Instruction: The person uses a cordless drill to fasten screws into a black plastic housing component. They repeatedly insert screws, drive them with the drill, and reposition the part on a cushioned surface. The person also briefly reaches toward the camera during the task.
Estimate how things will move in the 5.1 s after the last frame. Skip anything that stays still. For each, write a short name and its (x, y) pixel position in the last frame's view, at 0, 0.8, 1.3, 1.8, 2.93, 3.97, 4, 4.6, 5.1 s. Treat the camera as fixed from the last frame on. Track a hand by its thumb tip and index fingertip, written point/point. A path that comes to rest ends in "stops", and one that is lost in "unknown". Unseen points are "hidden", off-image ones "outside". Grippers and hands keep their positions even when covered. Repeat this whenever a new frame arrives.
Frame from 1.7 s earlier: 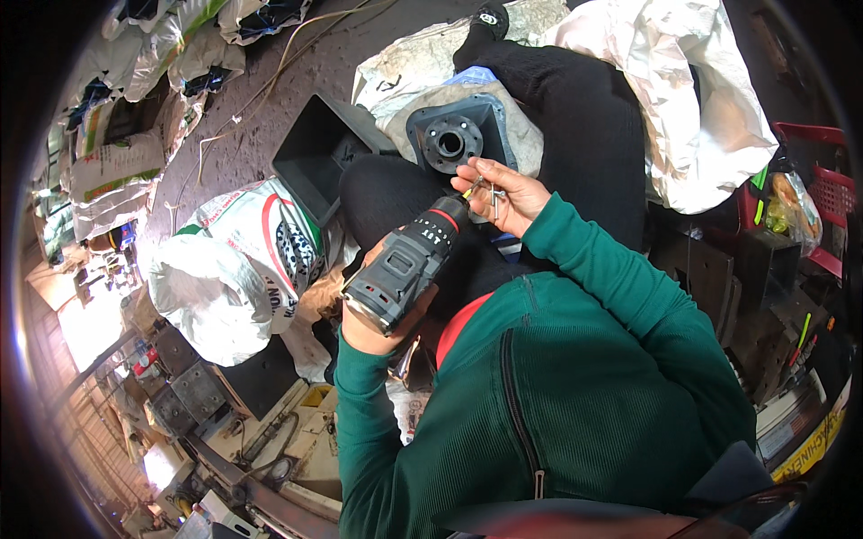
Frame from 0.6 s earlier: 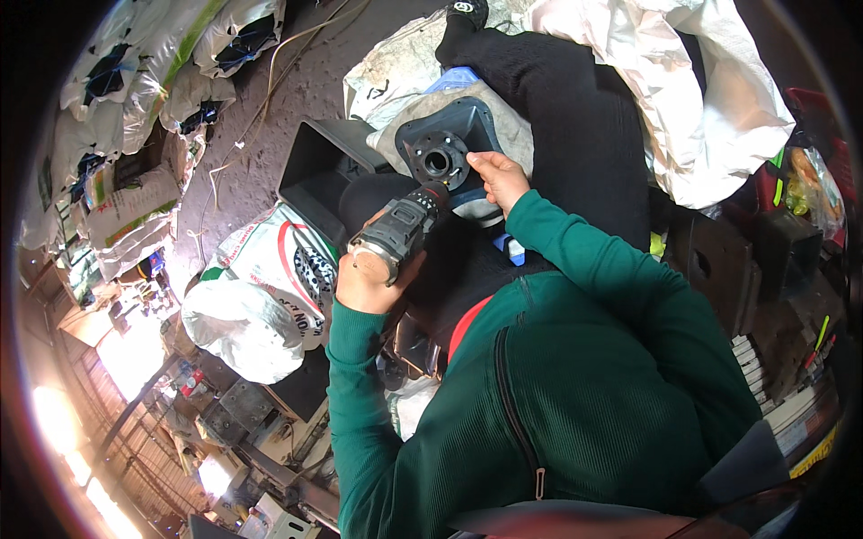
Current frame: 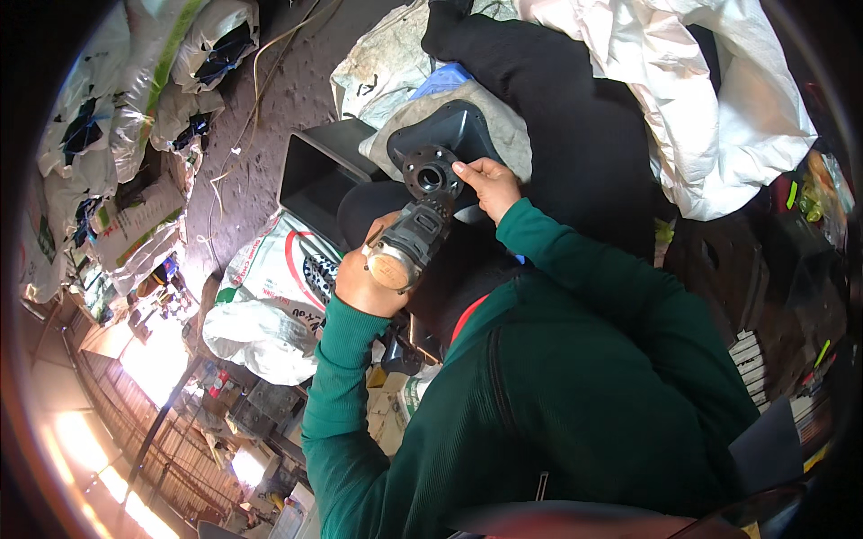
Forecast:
grey cordless drill: (407, 243) (412, 220) (370, 262) (428, 281) (394, 284) (391, 257) (391, 258) (379, 253) (481, 285)
black plastic horn housing with flange: (440, 152) (439, 154) (438, 167) (438, 167) (438, 167) (442, 161) (442, 162) (446, 153) (382, 182)
handful of silver screws: hidden hidden (503, 182) (476, 225) (489, 231) hidden hidden hidden hidden
left hand: (405, 274)/(399, 232) (434, 268)/(411, 241) (398, 324)/(383, 292) (442, 339)/(417, 301) (412, 331)/(393, 298) (398, 285)/(386, 246) (396, 284)/(387, 247) (406, 303)/(387, 272) (429, 347)/(391, 311)
right hand: (455, 165)/(458, 176) (456, 167)/(468, 172) (501, 144)/(475, 147) (470, 176)/(437, 193) (461, 204)/(450, 206) (452, 174)/(461, 183) (452, 174)/(462, 184) (456, 163)/(471, 170) (416, 200)/(419, 203)

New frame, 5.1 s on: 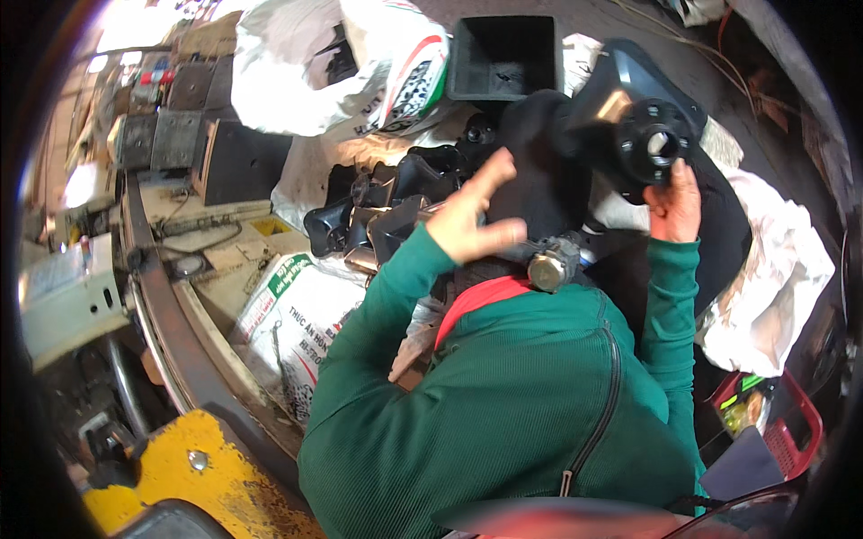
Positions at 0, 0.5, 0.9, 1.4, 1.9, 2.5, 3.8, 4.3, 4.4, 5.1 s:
grey cordless drill: (537, 256) (537, 256) (537, 256) (537, 256) (537, 256) (537, 256) (499, 245) (509, 234) (511, 236) (512, 190)
black plastic horn housing with flange: (631, 121) (388, 207) (401, 225) stops
black plastic horn housing: hidden hidden hidden hidden (309, 59) (631, 93) (630, 153) stops
round black flange with holes: hidden hidden hidden hidden hidden (779, 323) (639, 150) stops
left hand: (513, 234)/(510, 172) (362, 204)/(363, 208) (325, 59)/(325, 57) (354, 42)/(352, 45) (299, 83)/(307, 81) (562, 99)/(565, 101) (506, 258)/(538, 224) (518, 251)/(554, 211) (516, 251)/(552, 212) (538, 226)/(570, 186)
right hand: (669, 159)/(662, 161) (622, 152)/(611, 143) (694, 165)/(682, 155) (765, 310)/(760, 312) (720, 294)/(718, 301) (786, 339)/(777, 341) (616, 174)/(625, 167) (618, 156)/(636, 138) (617, 155)/(636, 139) (674, 172)/(651, 145)

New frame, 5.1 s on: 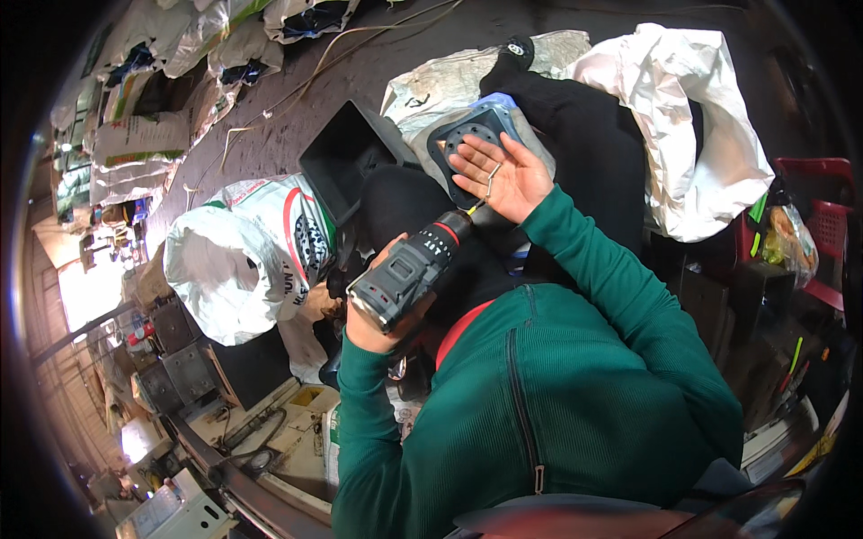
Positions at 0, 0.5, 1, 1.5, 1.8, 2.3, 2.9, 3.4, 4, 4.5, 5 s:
grey cordless drill: (409, 271) (415, 269) (431, 250) (442, 258) (399, 246) (385, 203) (379, 165) (368, 164) (369, 158) (401, 154) (439, 132)
round black flange with holes: (471, 144) (471, 144) (471, 144) (471, 144) (471, 144) (467, 153) (460, 151) (453, 156) (455, 155) (465, 160) (482, 151)
left hand: (424, 295)/(414, 252) (430, 292)/(424, 251) (429, 292)/(402, 245) (440, 297)/(418, 250) (418, 279)/(390, 240) (407, 221)/(387, 197) (406, 184)/(391, 159) (389, 185)/(382, 160) (393, 179)/(387, 154) (419, 168)/(414, 140) (439, 166)/(421, 135)
right hand: (506, 137)/(467, 140) (503, 147)/(470, 144) (486, 178)/(472, 180) (490, 191)/(473, 183) (515, 149)/(506, 154) (482, 136)/(491, 147) (474, 134)/(475, 142) (466, 137)/(471, 146) (470, 139)/(475, 148) (478, 147)/(488, 149) (495, 134)/(494, 128)

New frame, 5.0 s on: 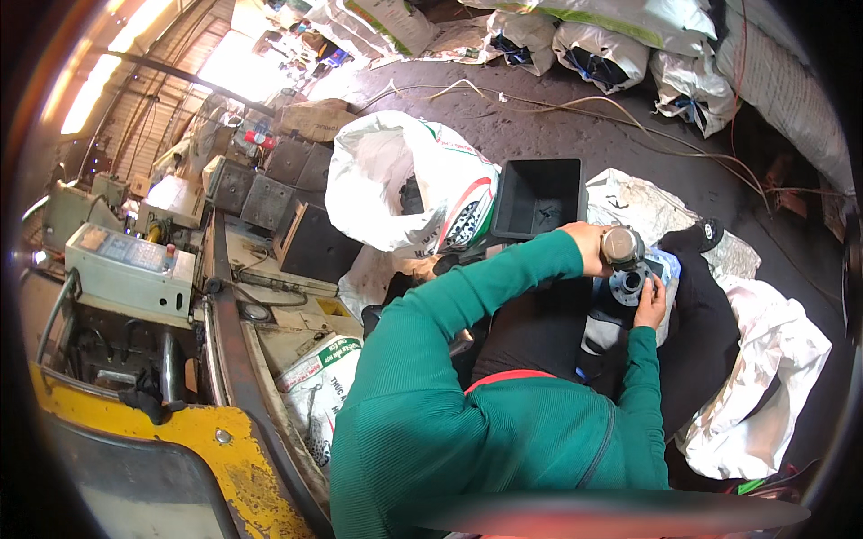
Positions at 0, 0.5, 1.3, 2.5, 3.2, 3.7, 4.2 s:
grey cordless drill: (620, 248) (520, 345) stops
left hand: (608, 275)/(614, 244) (527, 367)/(561, 337) (540, 376)/(561, 338) stops

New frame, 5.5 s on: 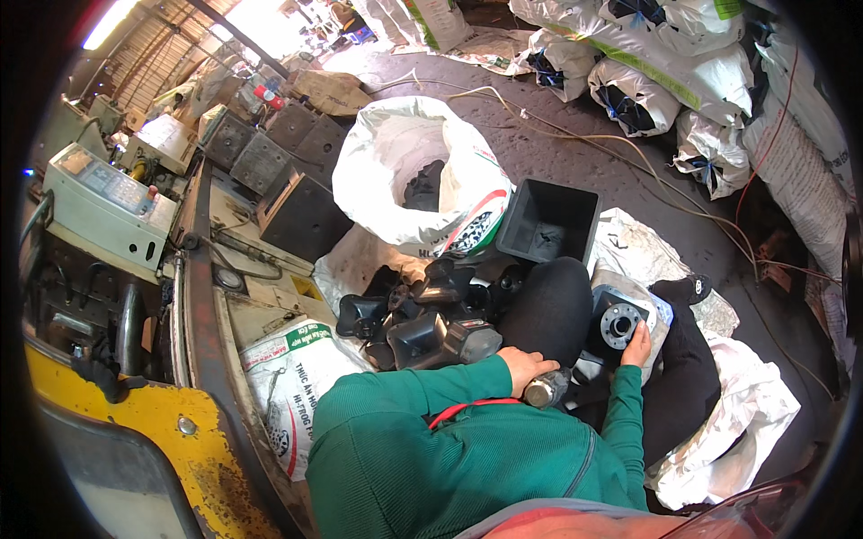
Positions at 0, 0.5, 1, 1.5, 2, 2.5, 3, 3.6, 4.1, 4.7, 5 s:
left hand: (528, 400)/(558, 365) (515, 398)/(552, 368) (245, 521)/outside outside (297, 73)/(296, 63) (314, 88)/(309, 87) (331, 91)/(324, 88) (374, 139)/(366, 116) (427, 203)/(430, 177) (435, 223)/(437, 199) (231, 240)/(240, 212)

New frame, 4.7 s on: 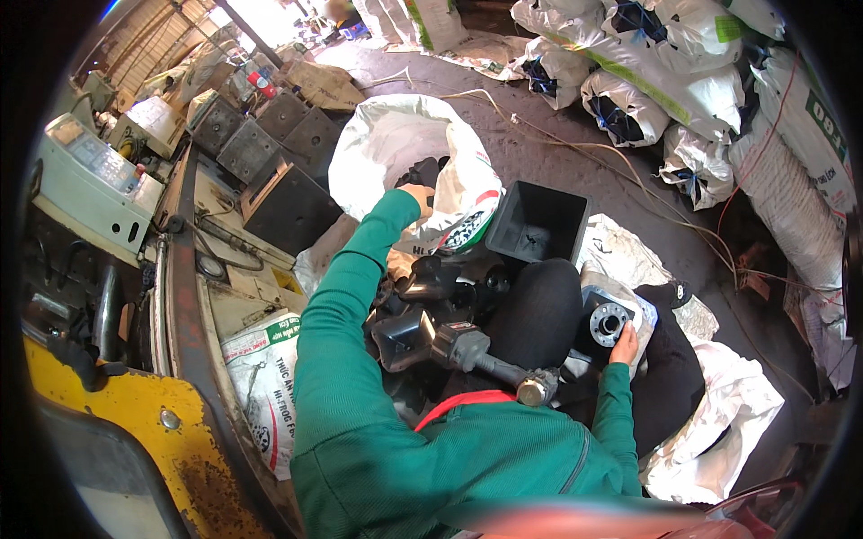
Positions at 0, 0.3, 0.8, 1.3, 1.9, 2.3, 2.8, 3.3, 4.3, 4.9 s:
grey cordless drill: (496, 367) (496, 367) (496, 367) (496, 367) (496, 367) (496, 367) (509, 367) (548, 333) (563, 348) (547, 335)
left hand: (428, 214)/(431, 191) (240, 204)/(253, 175) (482, 375)/(516, 348) (504, 382)/(541, 360) (513, 385)/(547, 358) (517, 392)/(552, 359) (515, 389)/(554, 360) (537, 368)/(555, 324) (549, 378)/(571, 336) (534, 369)/(557, 328)
right hand: (629, 322)/(623, 317) (628, 320)/(623, 317) (628, 317)/(621, 315) (629, 317)/(621, 316) (629, 317)/(620, 316) (628, 317)/(620, 315) (639, 328)/(641, 322) (634, 340)/(647, 318) (630, 336)/(628, 319) (612, 346)/(608, 327)

